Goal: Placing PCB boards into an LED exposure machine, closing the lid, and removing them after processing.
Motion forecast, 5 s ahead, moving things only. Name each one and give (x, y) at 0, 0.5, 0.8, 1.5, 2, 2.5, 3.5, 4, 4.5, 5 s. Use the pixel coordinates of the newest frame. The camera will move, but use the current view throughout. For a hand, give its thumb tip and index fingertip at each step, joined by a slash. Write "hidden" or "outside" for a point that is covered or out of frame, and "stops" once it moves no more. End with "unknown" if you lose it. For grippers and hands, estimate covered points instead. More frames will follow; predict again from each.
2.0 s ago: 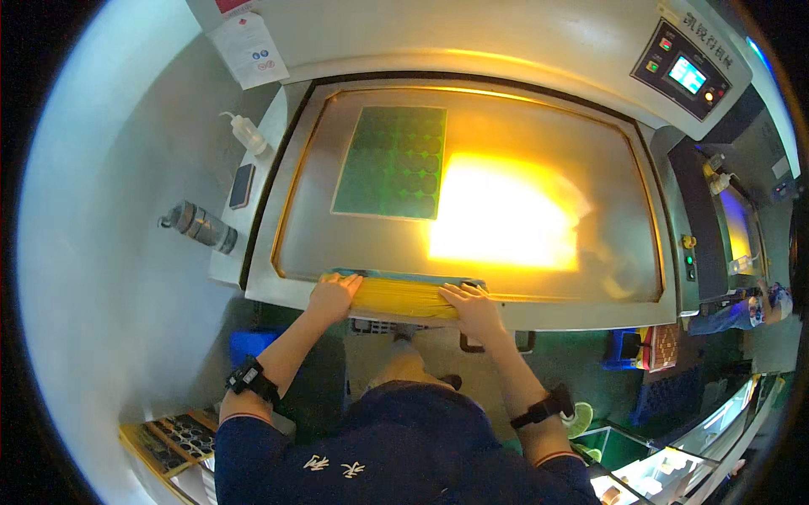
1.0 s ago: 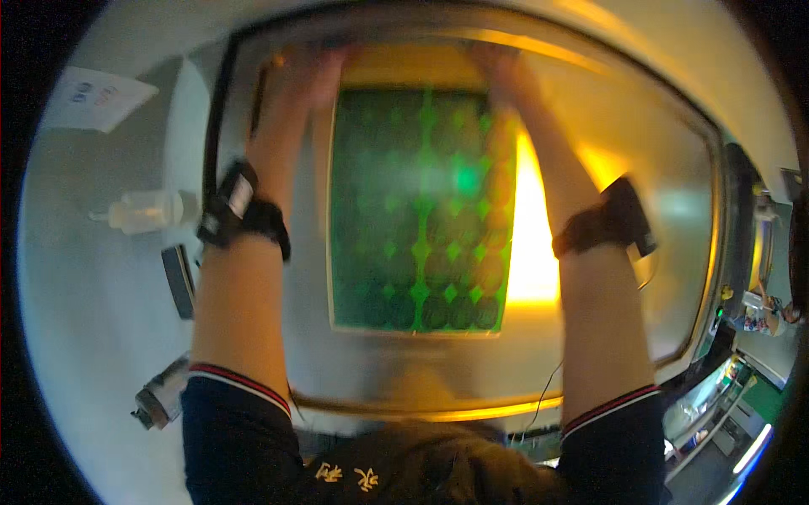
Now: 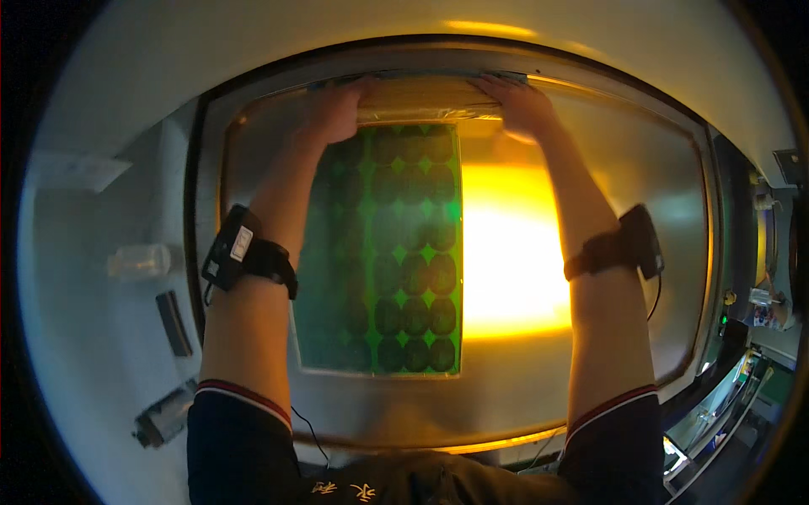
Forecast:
yellow tape-wrapped squeegee: (423, 96) (429, 334) (422, 437) (522, 369) (494, 393) (368, 182) (454, 372) (514, 392) (519, 341) (533, 376)
exposure frame lid with black handle: hidden hidden hidden hidden hidden hidden hidden hidden (472, 186) (468, 210)
left hand: (345, 116)/(370, 87) (345, 348)/(364, 313) (338, 428)/(362, 398) (455, 422)/(460, 388) (416, 430)/(429, 399) (311, 238)/(309, 215) (405, 382)/(419, 355) (473, 440)/(469, 417) (477, 455)/(470, 436) (429, 455)/(422, 436)
right hand: (509, 117)/(478, 83) (500, 340)/(479, 317) (481, 444)/(464, 420) (699, 324)/(719, 321) (650, 358)/(668, 344) (533, 456)/(556, 447) (551, 362)/(535, 344) (580, 364)/(565, 356) (560, 346)/(561, 327) (513, 380)/(517, 360)

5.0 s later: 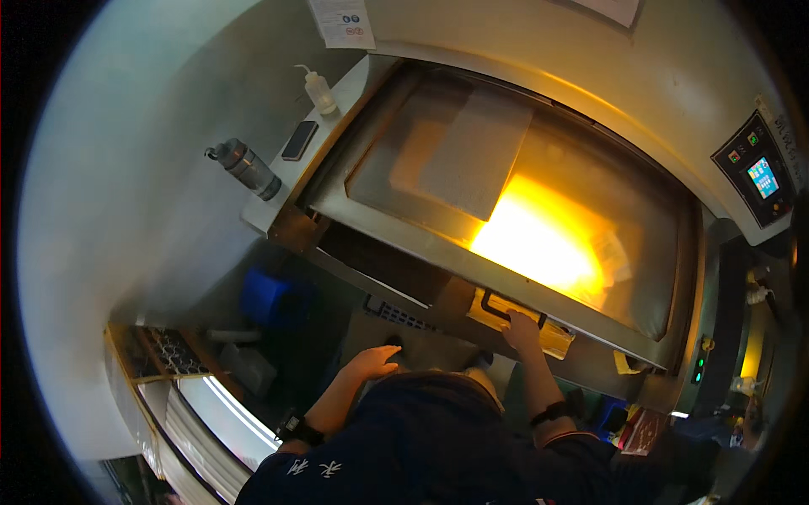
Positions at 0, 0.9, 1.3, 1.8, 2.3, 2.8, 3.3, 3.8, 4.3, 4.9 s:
exposure frame lid with black handle: (512, 202) (481, 190) (514, 180) (569, 190) (545, 175) (598, 152) stops
gray patterned PCB board: (475, 151) (446, 215) (431, 247) (421, 238) (406, 235) (426, 231) (430, 461) outside outside outside
left hand: (397, 367)/(400, 347) (411, 261)/(401, 236) (428, 252)/(392, 225) (383, 240)/(370, 227) (359, 229)/(356, 227) (387, 247)/(396, 237) (377, 370)/(399, 373) (337, 384)/(364, 389) (331, 376)/(352, 375) (363, 306)/(375, 303)
right hand: (501, 325)/(510, 310) (593, 320)/(605, 325) (631, 280)/(644, 283) (655, 253)/(665, 234) (653, 253)/(662, 244) (491, 349)/(525, 357) (387, 450)/(390, 436) (309, 474)/(314, 468) (332, 454)/(341, 446) (338, 440)/(347, 435)

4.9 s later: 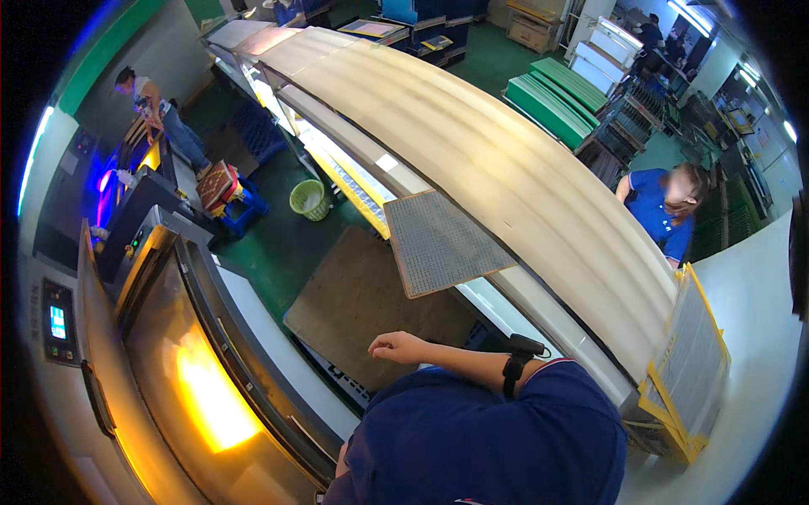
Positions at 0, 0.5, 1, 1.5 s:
left hand: (361, 436)/(355, 431) (333, 414)/(313, 406) (316, 441)/(284, 447) (315, 445)/(283, 451)
right hand: (375, 353)/(371, 351) (359, 393)/(355, 390) (394, 393)/(390, 392) (400, 406)/(399, 405)

